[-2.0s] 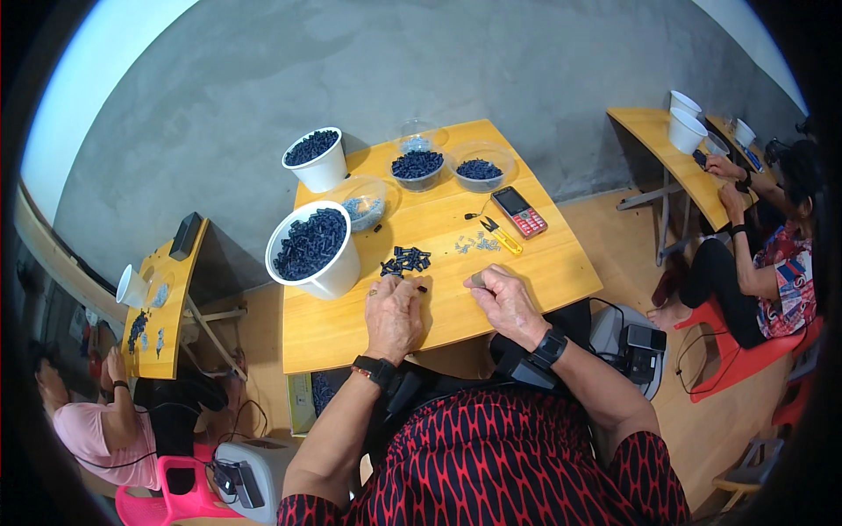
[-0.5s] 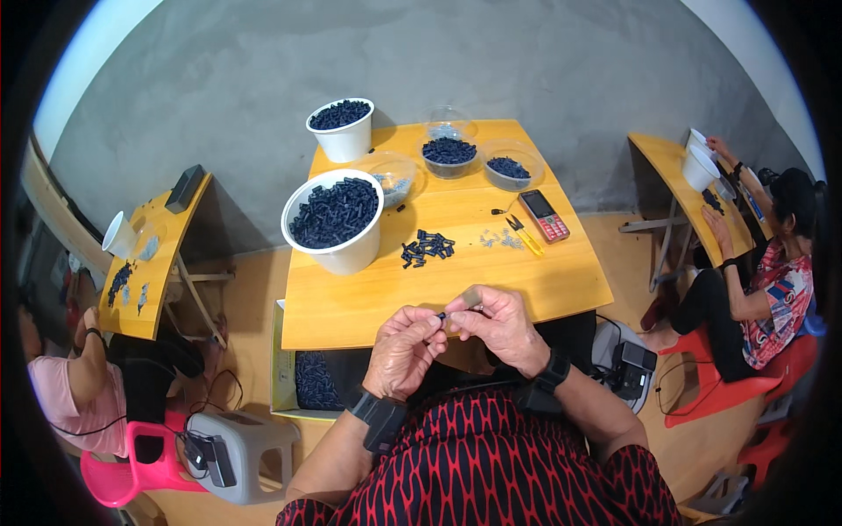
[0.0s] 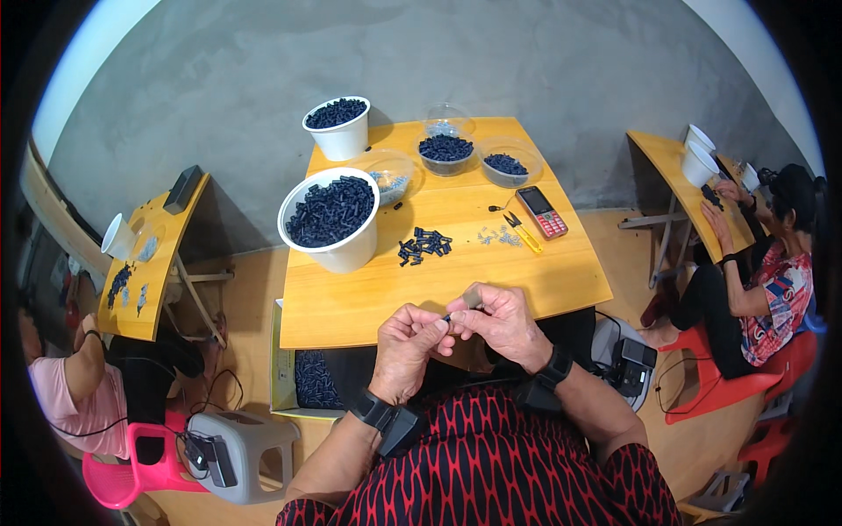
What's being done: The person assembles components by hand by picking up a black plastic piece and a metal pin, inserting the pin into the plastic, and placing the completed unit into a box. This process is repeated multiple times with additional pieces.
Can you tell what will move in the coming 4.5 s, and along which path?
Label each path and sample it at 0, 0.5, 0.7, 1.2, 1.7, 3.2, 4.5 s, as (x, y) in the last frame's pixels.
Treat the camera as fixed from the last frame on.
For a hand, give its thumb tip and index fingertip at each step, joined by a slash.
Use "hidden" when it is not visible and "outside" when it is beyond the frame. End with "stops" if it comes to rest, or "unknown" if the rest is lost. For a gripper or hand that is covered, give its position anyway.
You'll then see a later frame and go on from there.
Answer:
black plastic housing: (446, 318) (448, 320) (449, 321) (449, 321) (401, 300) (436, 315) (439, 318)
left hand: (441, 321)/(437, 320) (442, 322)/(440, 323) (443, 324)/(442, 325) (444, 323)/(444, 323) (401, 302)/(400, 297) (435, 317)/(438, 313) (436, 322)/(439, 316)
right hand: (456, 314)/(453, 310) (458, 314)/(453, 311) (458, 317)/(454, 316) (460, 323)/(458, 319) (442, 272)/(439, 268) (446, 308)/(444, 303) (450, 315)/(452, 320)

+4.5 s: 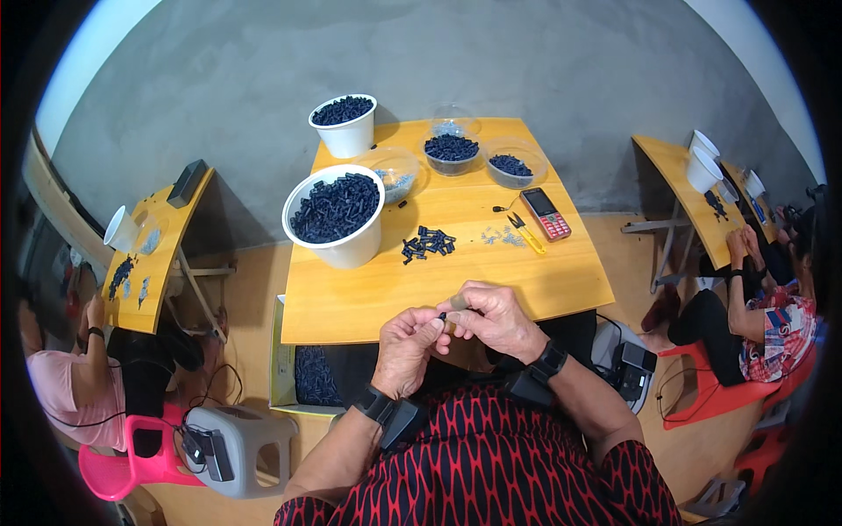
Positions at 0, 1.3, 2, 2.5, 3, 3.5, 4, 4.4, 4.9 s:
black plastic housing: hidden hidden hidden hidden hidden hidden (462, 269) (465, 278) (442, 291)
left hand: (439, 320)/(442, 315) (442, 321)/(446, 319) (442, 320)/(448, 321) (439, 322)/(440, 325) (343, 284)/(341, 289) (277, 326)/(281, 337) (255, 321)/(254, 320) (331, 280)/(326, 269) (438, 307)/(436, 308)
right hand: (452, 313)/(455, 319) (456, 314)/(459, 315) (447, 330)/(461, 321) (448, 333)/(453, 326) (460, 291)/(462, 281) (460, 254)/(459, 245) (472, 267)/(468, 261) (472, 284)/(474, 271) (462, 303)/(462, 301)

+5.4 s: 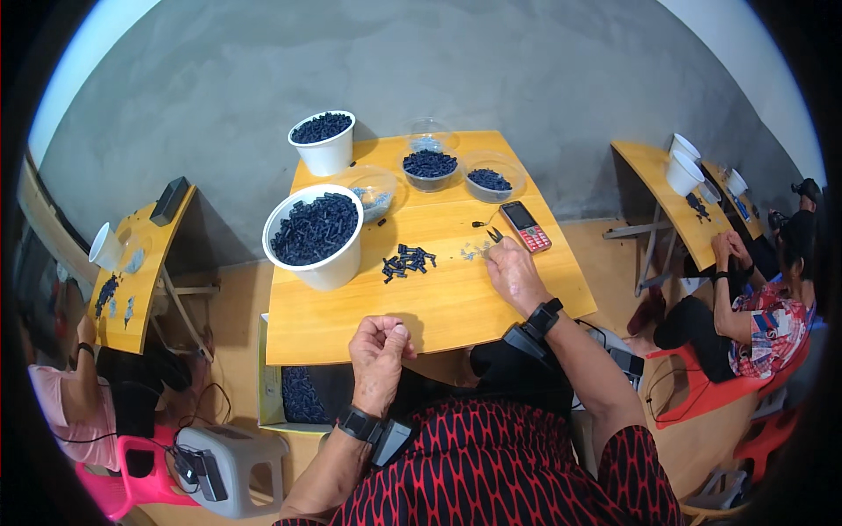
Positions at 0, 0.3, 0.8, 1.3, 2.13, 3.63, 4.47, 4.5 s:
black plastic housing: (400, 323) (401, 322) (406, 323) (415, 329) stops
left hand: (403, 326)/(398, 324) (404, 326)/(401, 325) (407, 327)/(406, 323) (415, 333)/(413, 331) (400, 332)/(397, 329) (414, 337)/(411, 337) stops
right hand: (493, 261)/(491, 259) (491, 270)/(491, 267) (472, 285)/(476, 283) (432, 323)/(432, 320) (428, 330)/(425, 327) (431, 335)/(433, 335) (441, 310)/(441, 311) (443, 299)/(444, 300)

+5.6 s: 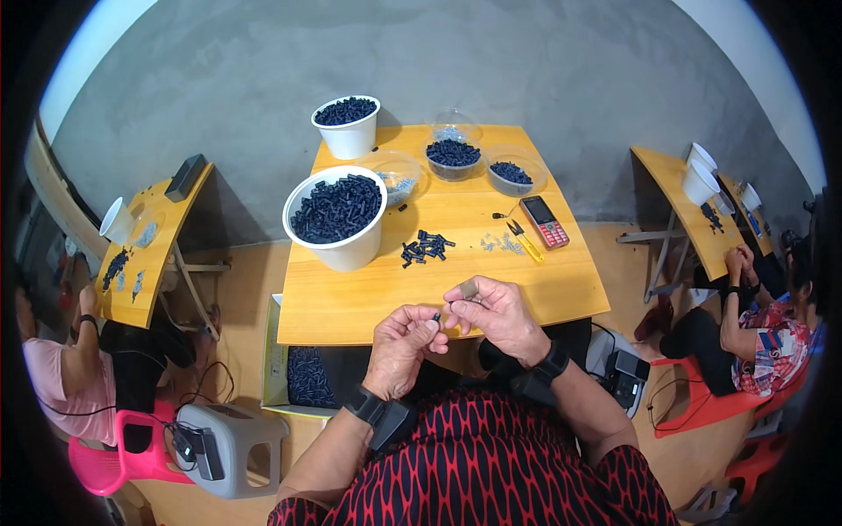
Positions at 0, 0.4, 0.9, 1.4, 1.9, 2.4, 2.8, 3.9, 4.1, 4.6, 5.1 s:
black plastic housing: hidden hidden hidden hidden hidden hidden hidden hidden hidden (458, 254) (432, 321)
left hand: (433, 321)/(435, 313) (437, 324)/(437, 319) (438, 324)/(436, 319) (441, 325)/(438, 321) (442, 326)/(439, 322) (437, 323)/(442, 319) (439, 325)/(445, 324) (347, 290)/(348, 297) (244, 301)/(247, 308) (276, 337)/(277, 345) (410, 311)/(405, 301)
right hand: (455, 305)/(448, 297) (456, 307)/(450, 303) (451, 309)/(449, 307) (449, 312)/(449, 313) (449, 320)/(448, 323) (444, 333)/(448, 316) (443, 337)/(456, 322) (446, 284)/(452, 276) (461, 246)/(462, 241) (469, 258)/(474, 256) (441, 319)/(441, 317)

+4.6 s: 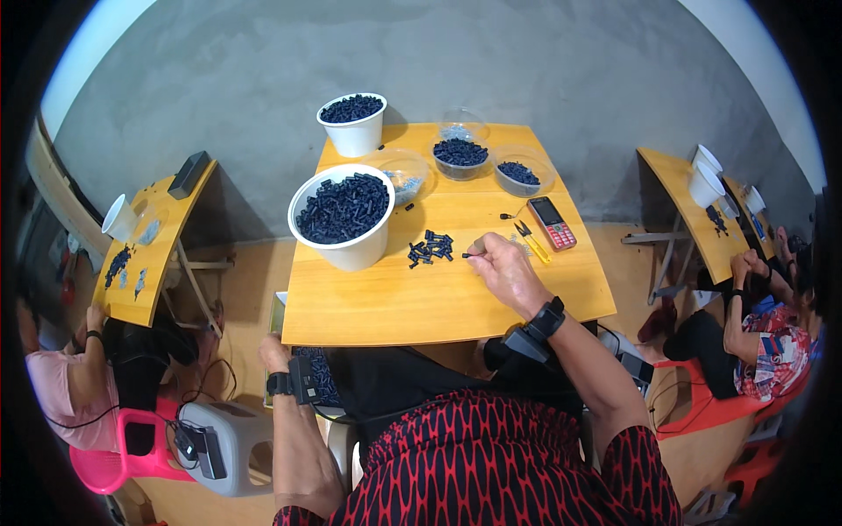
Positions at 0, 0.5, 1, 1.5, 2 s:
black plastic housing: (466, 255) (439, 323) hidden hidden hidden
left hand: (280, 337)/(281, 344) (417, 313)/(412, 303) (429, 320)/(429, 320) (414, 309)/(415, 310) (415, 312)/(416, 309)
right hand: (476, 259)/(481, 257) (448, 321)/(448, 320) (475, 282)/(475, 278) (513, 257)/(513, 256) (510, 257)/(509, 253)

